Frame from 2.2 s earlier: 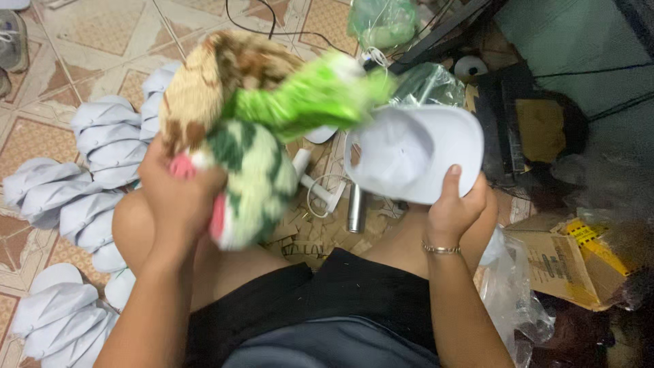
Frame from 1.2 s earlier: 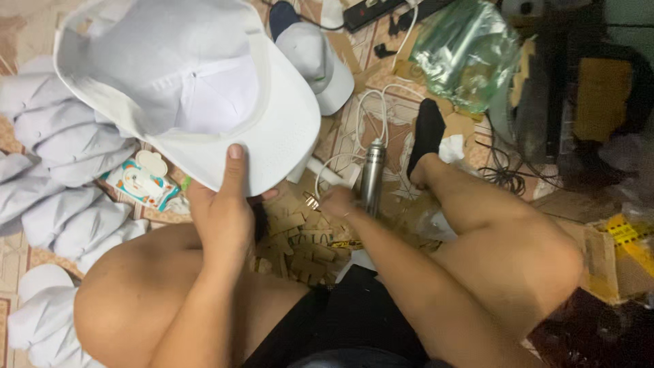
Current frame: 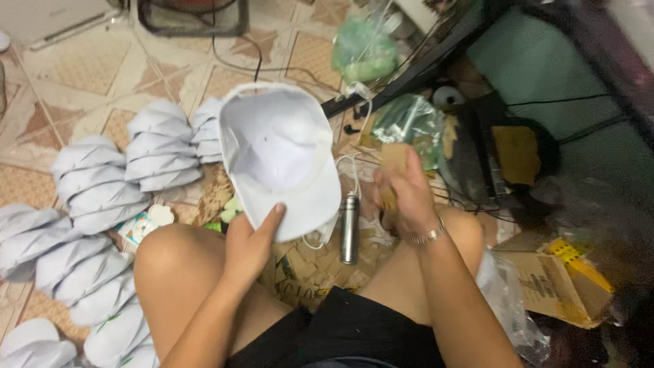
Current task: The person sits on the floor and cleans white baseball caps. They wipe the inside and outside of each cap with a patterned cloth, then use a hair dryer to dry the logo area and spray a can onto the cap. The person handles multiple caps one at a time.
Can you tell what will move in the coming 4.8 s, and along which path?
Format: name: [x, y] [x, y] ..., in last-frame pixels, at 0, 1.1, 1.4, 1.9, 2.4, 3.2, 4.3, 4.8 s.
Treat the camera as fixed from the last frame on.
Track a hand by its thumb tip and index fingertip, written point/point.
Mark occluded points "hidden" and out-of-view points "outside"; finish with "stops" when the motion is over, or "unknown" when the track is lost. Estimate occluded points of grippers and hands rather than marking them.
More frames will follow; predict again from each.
white baseball cap: [279, 158] [339, 300] [343, 298] [343, 298] [344, 307] [329, 311] [343, 301] [340, 302]
brown cardboard strip: [393, 172] [353, 302] [336, 326] [339, 341] [340, 280] [315, 313] [336, 304] [331, 301]
left hand: [280, 206]/[281, 205] [323, 348]/[280, 294] [323, 341]/[337, 306] [331, 348]/[344, 325] [325, 333]/[324, 284] [302, 338]/[299, 329] [300, 278]/[291, 267] [291, 281]/[288, 269]
right hand: [386, 171]/[391, 145] [355, 309]/[341, 293] [334, 319]/[332, 321] [347, 315]/[328, 312] [356, 288]/[341, 271] [333, 317]/[325, 306] [351, 342]/[339, 295] [338, 340]/[336, 291]

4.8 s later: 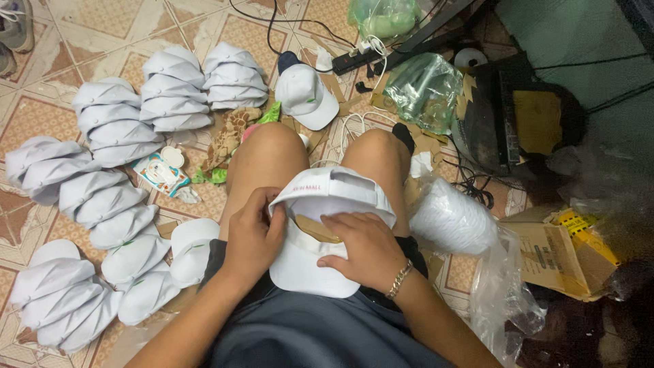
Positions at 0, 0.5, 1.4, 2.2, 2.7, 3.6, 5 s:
left hand: [279, 206]/[278, 195] [268, 212]/[267, 201] [272, 238]/[290, 226] [331, 284]/[319, 218] [324, 276]/[321, 203] [310, 252]/[328, 232] [316, 225]/[328, 229]
right hand: [320, 264]/[323, 220] [323, 264]/[318, 240] [381, 237]/[353, 227] [338, 232]/[385, 188] [322, 250]/[364, 190] [306, 319]/[290, 317] [350, 153]/[347, 168]

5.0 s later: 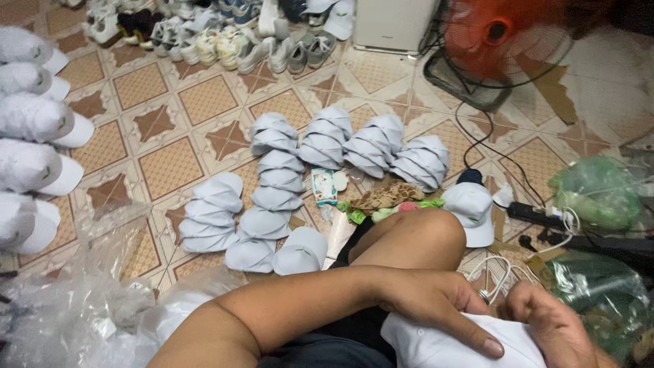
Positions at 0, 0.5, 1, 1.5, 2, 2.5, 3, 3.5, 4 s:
white baseball cap: [460, 346] [269, 146] hidden hidden hidden hidden hidden hidden hidden
white baseball cap with green sprout logo: [468, 213] [468, 213] [468, 213] [468, 213] [468, 211] [487, 195] [470, 199] [464, 198] [459, 153]
left hand: [487, 344]/[482, 353] [232, 137]/[232, 149] [222, 165]/[218, 169] [353, 159]/[353, 151] [450, 203]/[447, 196] [467, 204]/[459, 199] [470, 189]/[465, 187] [456, 169]/[450, 161] [446, 144]/[436, 144]
right hand: [544, 308]/[517, 313] [593, 307]/[578, 309] [513, 289]/[511, 288] [450, 239]/[459, 242] [466, 230]/[473, 256] [483, 201]/[488, 207] [473, 207]/[486, 198] [532, 205]/[543, 208] [412, 194]/[412, 191]

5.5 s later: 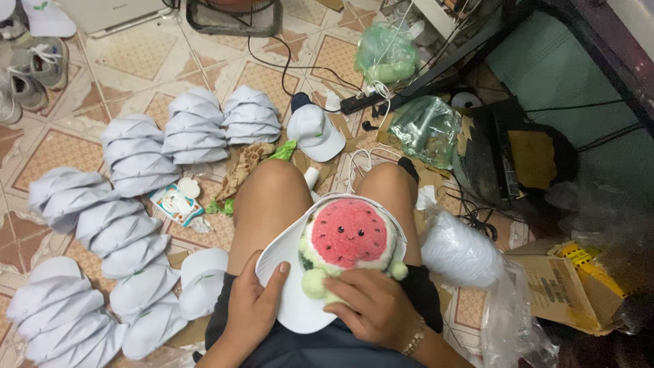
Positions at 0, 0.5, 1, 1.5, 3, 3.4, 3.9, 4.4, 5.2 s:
white baseball cap with green sprout logo: [317, 268] [315, 267] [310, 244] [178, 91] [333, 292] [329, 295] [317, 295] [320, 280] [320, 269]
watermelon plush toy: [349, 240] [346, 236] [333, 215] [153, 47] hidden hidden hidden hidden hidden
brown and green patterned cloth: [245, 169] [245, 169] [245, 169] [245, 169] [378, 252] [362, 248] [357, 258] [362, 244] [363, 224]
left hand: [285, 265]/[287, 260] [288, 270]/[288, 259] [287, 240]/[286, 219] [159, 100]/[141, 93] [320, 274]/[322, 253] [321, 280]/[316, 258] [312, 282]/[308, 254] [318, 298]/[319, 250] [366, 349]/[323, 266]
right hand: [330, 306]/[330, 278] [341, 299]/[318, 276] [331, 258]/[317, 246] [271, 189]/[272, 183] [345, 268]/[382, 220] [350, 293]/[341, 270] [352, 299]/[336, 268] [332, 292]/[328, 281] [346, 304]/[338, 269]

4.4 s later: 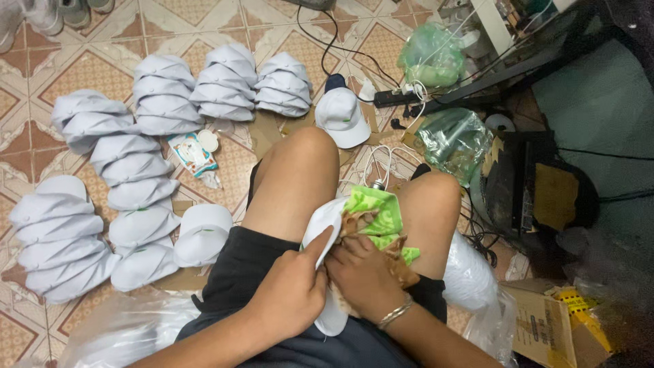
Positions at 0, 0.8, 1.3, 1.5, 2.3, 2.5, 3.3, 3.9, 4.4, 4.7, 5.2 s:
white baseball cap with green sprout logo: [327, 256] [333, 245] [317, 233] [322, 232] [349, 241] [352, 243] [322, 239] [334, 232] [336, 277] stops
watermelon plush toy: hidden hidden hidden hidden hidden hidden [359, 270] [377, 237] hidden hidden hidden
brown and green patterned cloth: [373, 233] [375, 214] [359, 246] [360, 253] [395, 233] [404, 236] [363, 230] [360, 225] hidden hidden hidden
left hand: [320, 272]/[332, 227] [358, 333]/[333, 243] [310, 279]/[311, 211] [321, 275]/[311, 211] [361, 294]/[358, 227] [361, 299]/[361, 235] [318, 290]/[306, 229] [329, 259]/[357, 219] [331, 338]/[369, 308] [340, 332]/[369, 303] [342, 335]/[375, 304]
right hand: [331, 273]/[329, 262] [341, 288]/[342, 252] [359, 273]/[386, 238] [362, 304]/[373, 273] [368, 298]/[367, 283] [359, 285]/[364, 272] [387, 242]/[400, 218] [326, 253]/[326, 250] [366, 257]/[373, 236] [369, 252]/[373, 228] [365, 248]/[367, 224]

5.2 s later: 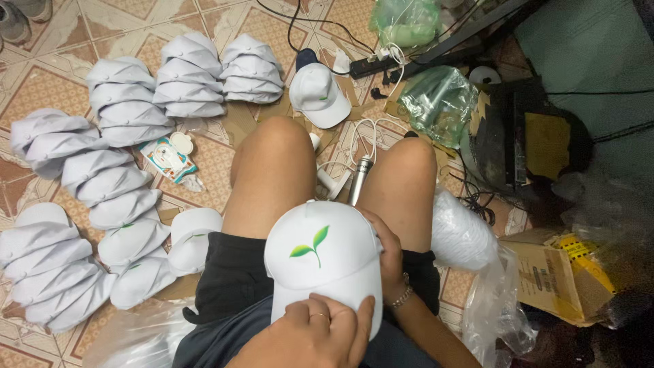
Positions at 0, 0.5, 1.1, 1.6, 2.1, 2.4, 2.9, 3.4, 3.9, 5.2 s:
white baseball cap with green sprout logo: [324, 268] [384, 213] [312, 45] [262, 46] outside outside outside outside [290, 12] [293, 19]
white handheld steamer (dryer): [327, 179] [327, 179] [327, 179] [309, 180] [341, 73] [409, 75] [449, 59] [438, 57] [413, 68] [405, 73]
left hand: [335, 331]/[365, 296] [312, 266]/[299, 224] [305, 89]/[315, 76] [253, 90]/[258, 71] [214, 50]/[222, 5] [197, 42]/outside [228, 0]/outside [232, 25]/outside [227, 40]/[254, 7] [235, 34]/[262, 20]
right hand: [353, 235]/[352, 209] [384, 218]/[392, 192] [350, 94]/[368, 73] [295, 163]/[296, 155] [337, 81]/[335, 79] [386, 72]/[381, 92] [420, 73]/[419, 53] [432, 64]/[425, 51] [390, 81]/[392, 77] [383, 86]/[397, 63]

